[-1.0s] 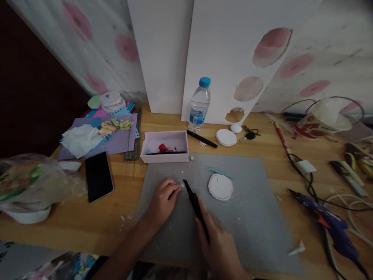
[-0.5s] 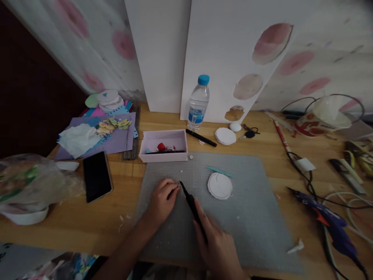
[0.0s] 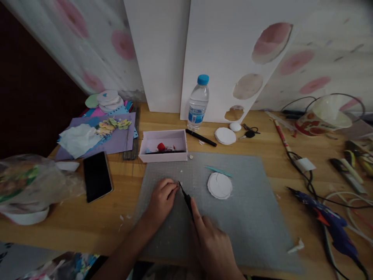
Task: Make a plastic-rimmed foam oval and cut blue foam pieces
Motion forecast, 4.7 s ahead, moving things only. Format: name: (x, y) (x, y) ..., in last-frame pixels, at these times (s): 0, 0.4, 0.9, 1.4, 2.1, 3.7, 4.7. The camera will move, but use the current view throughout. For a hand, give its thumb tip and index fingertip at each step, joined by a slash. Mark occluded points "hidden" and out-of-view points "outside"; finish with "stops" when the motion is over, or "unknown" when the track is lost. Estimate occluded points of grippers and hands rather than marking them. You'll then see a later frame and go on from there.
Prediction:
black craft knife: (189, 207) (189, 204) (189, 205) (189, 206) (286, 210) (266, 206) (266, 206)
small white piece: (180, 184) (180, 185) (180, 185) (180, 185) (181, 184) (169, 139) hidden
pale pink open box: (164, 146) (164, 146) (164, 146) (164, 146) (164, 146) (164, 146) (168, 158)
small red craft punch: (161, 147) (161, 147) (161, 147) (161, 147) (161, 147) hidden (160, 159)
left hand: (177, 187)/(180, 189) (176, 186)/(180, 189) (176, 186)/(179, 190) (177, 187)/(179, 190) (177, 187)/(177, 187) (171, 140)/(170, 140) (156, 181)/(166, 176)
right hand: (200, 225)/(194, 200) (200, 224)/(191, 198) (200, 227)/(191, 201) (201, 229)/(191, 202) (276, 223)/(289, 201) outside/(152, 276) (195, 243)/(186, 250)

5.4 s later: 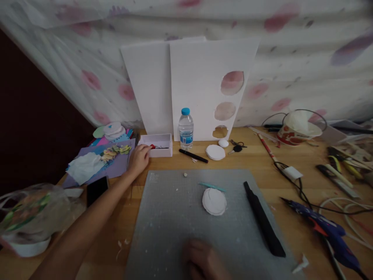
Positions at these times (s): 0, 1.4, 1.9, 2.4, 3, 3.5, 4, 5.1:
pale pink open box: (156, 145) (154, 146) (154, 146) (154, 146) (154, 146) (155, 148) (154, 148) (157, 161)
blue sheet with punched edges: (98, 151) hidden (98, 144) (94, 126) (181, 227) (188, 239) stops
small red craft punch: (153, 146) (152, 147) (152, 147) (152, 147) (152, 147) (151, 150) (152, 153) (155, 164)

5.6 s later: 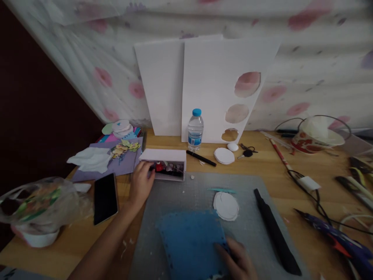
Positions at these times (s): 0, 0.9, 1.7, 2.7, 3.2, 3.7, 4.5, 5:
pale pink open box: (163, 165) (165, 159) (169, 152) stops
blue sheet with punched edges: (193, 245) (190, 244) (197, 238) (200, 246) (197, 257) stops
small red craft punch: (159, 167) (157, 162) (153, 146) (168, 183) stops
left hand: (153, 169)/(156, 165) (157, 166)/(160, 159) (156, 149)/(153, 144) (181, 217)/(187, 209) (183, 214)/(189, 219) (184, 225)/(190, 220) (179, 232)/(189, 223) (186, 241)/(194, 220)
right hand: (218, 249)/(214, 239) (216, 249)/(208, 234) (219, 236)/(213, 219) (223, 244)/(223, 236) (206, 220)/(199, 215) (207, 228)/(198, 221) (208, 232)/(197, 221) (207, 239)/(191, 220)

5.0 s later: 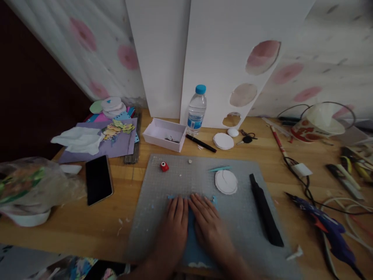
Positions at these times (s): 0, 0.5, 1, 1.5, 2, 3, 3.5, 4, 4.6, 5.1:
blue sheet with punched edges: (191, 233) (186, 232) (187, 232) (186, 232) (195, 230) (172, 226) stops
left hand: (181, 220)/(189, 201) (174, 207)/(184, 195) (175, 205)/(181, 199) (176, 210)/(182, 200) (195, 234)/(193, 202) (193, 232)/(200, 208) (192, 233)/(200, 207) (193, 234)/(199, 208) (194, 236)/(198, 208) (194, 235)/(195, 205)
right hand: (201, 218)/(187, 202) (202, 216)/(188, 201) (201, 215)/(189, 204) (201, 215)/(188, 205) (228, 219)/(219, 206) (212, 208)/(207, 205) (210, 208)/(206, 200) (208, 209)/(204, 212) (204, 208)/(202, 209) (211, 226)/(201, 210)

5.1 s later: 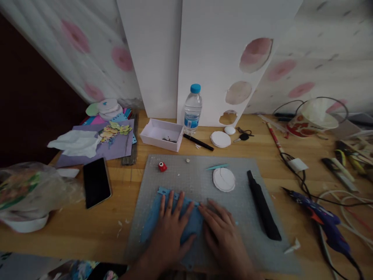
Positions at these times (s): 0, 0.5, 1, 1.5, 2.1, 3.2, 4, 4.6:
black craft knife: (263, 206) (263, 206) (263, 206) (263, 206) (263, 206) (263, 206) (236, 220) (226, 236)
blue sheet with punched edges: (171, 226) (179, 225) (177, 225) (173, 228) (177, 225) (165, 215) (158, 208) (158, 206)
small red craft punch: (162, 166) (162, 166) (162, 166) (162, 166) (162, 166) (167, 159) (174, 153) (174, 153)
left hand: (193, 233)/(194, 203) (181, 228)/(181, 197) (181, 224)/(181, 197) (171, 220)/(171, 193) (180, 220)/(183, 198) (171, 160)/(168, 155) (182, 197)/(168, 172) (190, 203)/(172, 175)
right hand: (210, 224)/(199, 209) (199, 222)/(193, 204) (193, 224)/(187, 202) (192, 224)/(187, 202) (193, 225)/(187, 202) (255, 222)/(254, 209) (246, 238)/(239, 217) (240, 251)/(230, 233)

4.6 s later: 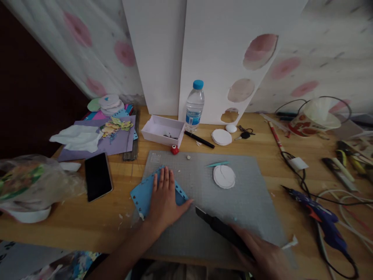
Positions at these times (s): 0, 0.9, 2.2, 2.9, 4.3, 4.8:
black craft knife: (224, 231) (210, 228) (212, 225) (214, 222) (209, 217) (211, 221)
left hand: (190, 199)/(172, 171) (183, 192)/(173, 171) (186, 202)/(175, 175) (185, 202)/(175, 175) (183, 199)/(176, 176) (189, 210)/(178, 178)
right hand: (238, 245)/(229, 228) (222, 242)/(215, 222) (223, 237)/(217, 217) (224, 234)/(217, 216) (219, 229)/(212, 211) (218, 229)/(211, 212)

